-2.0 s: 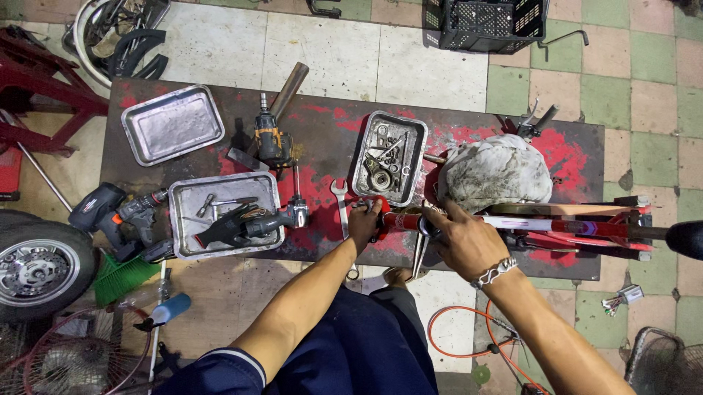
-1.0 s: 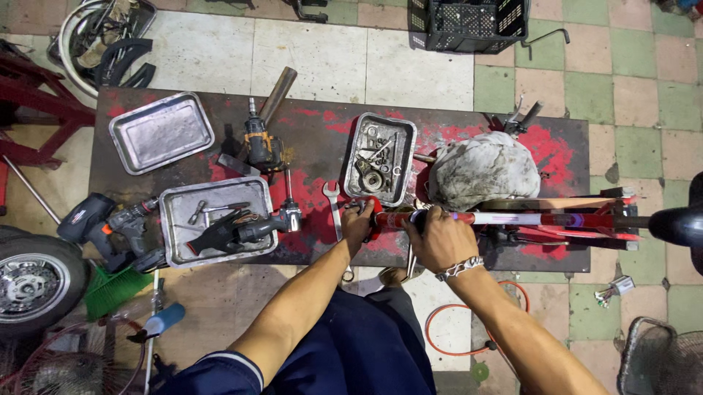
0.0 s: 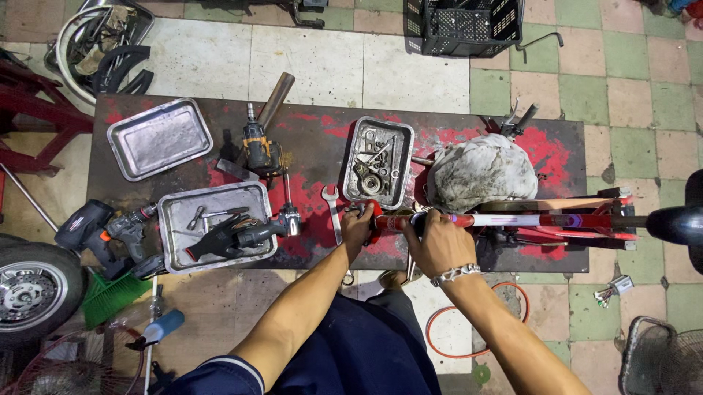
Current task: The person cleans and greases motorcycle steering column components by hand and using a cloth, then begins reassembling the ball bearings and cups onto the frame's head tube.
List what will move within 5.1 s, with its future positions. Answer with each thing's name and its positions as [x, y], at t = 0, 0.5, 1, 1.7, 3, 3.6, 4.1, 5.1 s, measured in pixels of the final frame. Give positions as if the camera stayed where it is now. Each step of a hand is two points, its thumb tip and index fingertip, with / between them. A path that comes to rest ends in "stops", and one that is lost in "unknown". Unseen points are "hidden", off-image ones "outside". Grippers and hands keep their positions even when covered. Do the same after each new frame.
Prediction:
round metal headset cup: [420, 223] [417, 223] [415, 224] [454, 258] [490, 253] [481, 266] [474, 290] [474, 278]
left hand: [372, 202]/[371, 216] [372, 202]/[367, 217] [370, 203]/[369, 219] [365, 203]/[361, 211] [352, 198]/[352, 199] [398, 246]/[395, 232] [387, 218]/[385, 202] [398, 231]/[395, 220]
right hand: [404, 225]/[432, 230] [425, 230]/[407, 203] [408, 242]/[412, 203] [471, 270]/[462, 245] [511, 256]/[482, 242] [497, 268]/[475, 257] [489, 292]/[470, 283] [489, 280]/[471, 270]

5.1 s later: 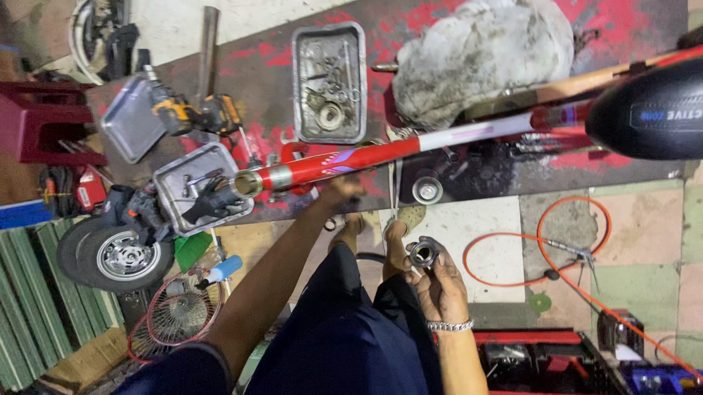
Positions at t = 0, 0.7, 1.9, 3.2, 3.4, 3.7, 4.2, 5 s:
round metal headset cup: [423, 253] [353, 258] [333, 255] [341, 259] [344, 255] [345, 252] [355, 252] [367, 257]
left hand: [366, 189]/[368, 174] [247, 253]/[262, 216] [279, 263]/[261, 210] [248, 246]/[268, 209] [249, 253]/[265, 205] [286, 272]/[265, 216] [279, 263]/[262, 217] [254, 231]/[272, 199]
right hand: [441, 256]/[425, 240] [368, 262]/[354, 243] [345, 255]/[336, 240] [356, 257]/[341, 243] [359, 254]/[344, 240] [360, 249]/[345, 236] [371, 249]/[354, 237] [384, 257]/[367, 242]

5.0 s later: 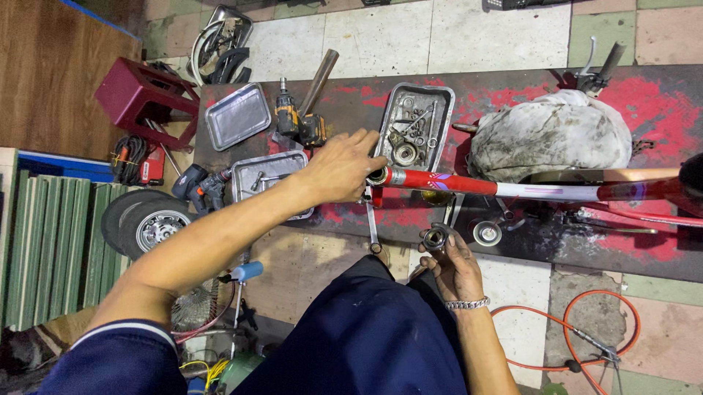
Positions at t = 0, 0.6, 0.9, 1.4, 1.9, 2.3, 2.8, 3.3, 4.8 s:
round metal headset cup: [435, 238] [432, 237] [432, 238] [426, 235] [425, 237] [418, 234] [413, 231] [418, 228] [487, 260]
left hand: [360, 182]/[383, 162] [368, 188]/[374, 182] [352, 187]/[376, 166] [370, 184]/[393, 179] [356, 184]/[380, 176] [345, 197]/[369, 175] [364, 216]/[374, 181] [369, 243]/[384, 199] [501, 166]/[473, 130]
right hand: [453, 238]/[436, 228] [449, 237]/[434, 228] [449, 237]/[434, 228] [444, 235]/[429, 226] [441, 237]/[428, 226] [435, 234]/[422, 225] [428, 230]/[416, 222] [436, 227]/[418, 220] [496, 262]/[492, 252]

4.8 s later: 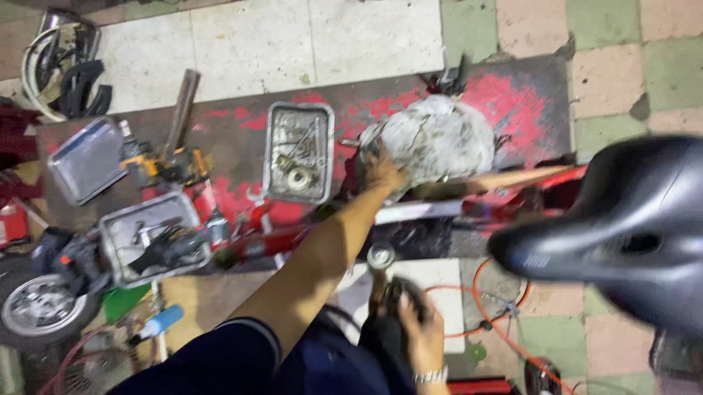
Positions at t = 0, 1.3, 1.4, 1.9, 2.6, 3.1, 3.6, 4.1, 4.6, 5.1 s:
round metal headset cup: [395, 294] [425, 291] [429, 282] [431, 174] [460, 167] [402, 208] [252, 261] [241, 265] stops
dirty white cloth: [431, 143] [428, 148] [430, 152] [434, 150] [447, 142] [443, 153] stops
left hand: [408, 171]/[375, 137] [396, 168]/[378, 157] [397, 174]/[376, 155] [411, 191]/[403, 183] [434, 178]/[418, 176] [342, 277]/[367, 276] [282, 263]/[267, 226] [295, 249]/[290, 225] [299, 250]/[295, 225] [299, 250]/[296, 226]
right hand: [403, 297]/[401, 282] [438, 290]/[428, 278] [435, 285]/[435, 268] [445, 177]/[438, 169] [474, 157]/[463, 153] [405, 213]/[406, 192] [257, 279]/[251, 246] [255, 283]/[233, 254] stops

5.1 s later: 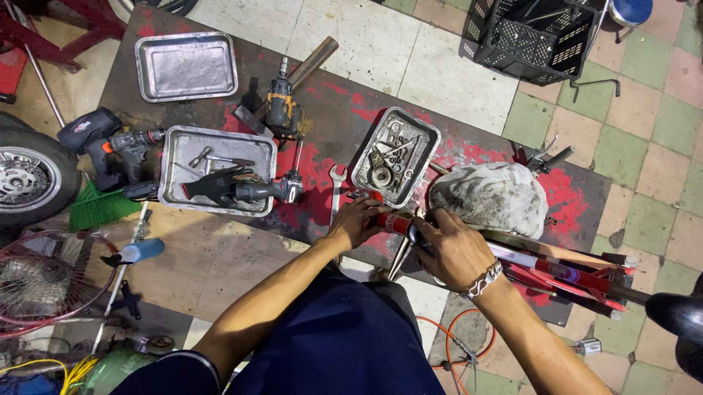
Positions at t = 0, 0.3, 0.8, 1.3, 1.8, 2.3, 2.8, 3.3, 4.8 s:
round metal headset cup: [417, 233] [418, 234] [419, 233] [420, 231] [421, 232] [420, 230] [419, 230] [424, 230] [423, 298]
left hand: [383, 231]/[387, 209] [384, 232]/[388, 208] [384, 232]/[389, 208] [385, 232]/[389, 208] [383, 231]/[389, 208] [383, 231]/[386, 208] [381, 233]/[382, 192] [383, 232]/[383, 192] [386, 173]/[389, 171]
right hand: [418, 252]/[416, 219] [425, 253]/[412, 223] [431, 253]/[411, 227] [420, 250]/[420, 219] [424, 255]/[419, 216] [408, 241]/[435, 222] [423, 249]/[422, 214] [411, 241]/[438, 224] [441, 305]/[420, 291]

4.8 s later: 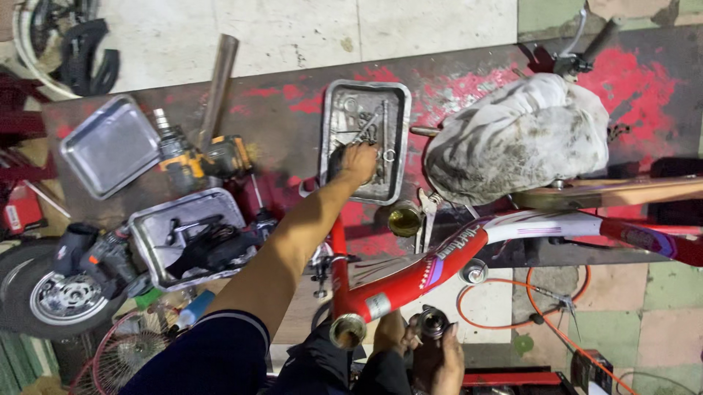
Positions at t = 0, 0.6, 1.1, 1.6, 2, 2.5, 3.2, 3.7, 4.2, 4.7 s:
round metal headset cup: [433, 324] [425, 321] [406, 297] [403, 306] stops
small ball bearing ring: hidden [352, 186] [323, 326] [349, 324] [346, 318] [348, 330] [350, 330] [352, 311] [350, 308] [348, 305]
left hand: [370, 159]/[376, 154] [369, 206]/[367, 175] [342, 344]/[337, 306] [360, 335]/[340, 306] [363, 329]/[331, 307] [352, 338]/[352, 315] [348, 346]/[357, 312] [353, 329]/[347, 299] [345, 351]/[372, 324] [350, 324]/[341, 294]
right hand: [456, 331]/[429, 314] [447, 324]/[420, 309] [429, 293]/[404, 287] [426, 299]/[399, 297] [424, 299]/[397, 299] [420, 297]/[394, 299] [420, 296]/[392, 295] [425, 300]/[392, 299] stops

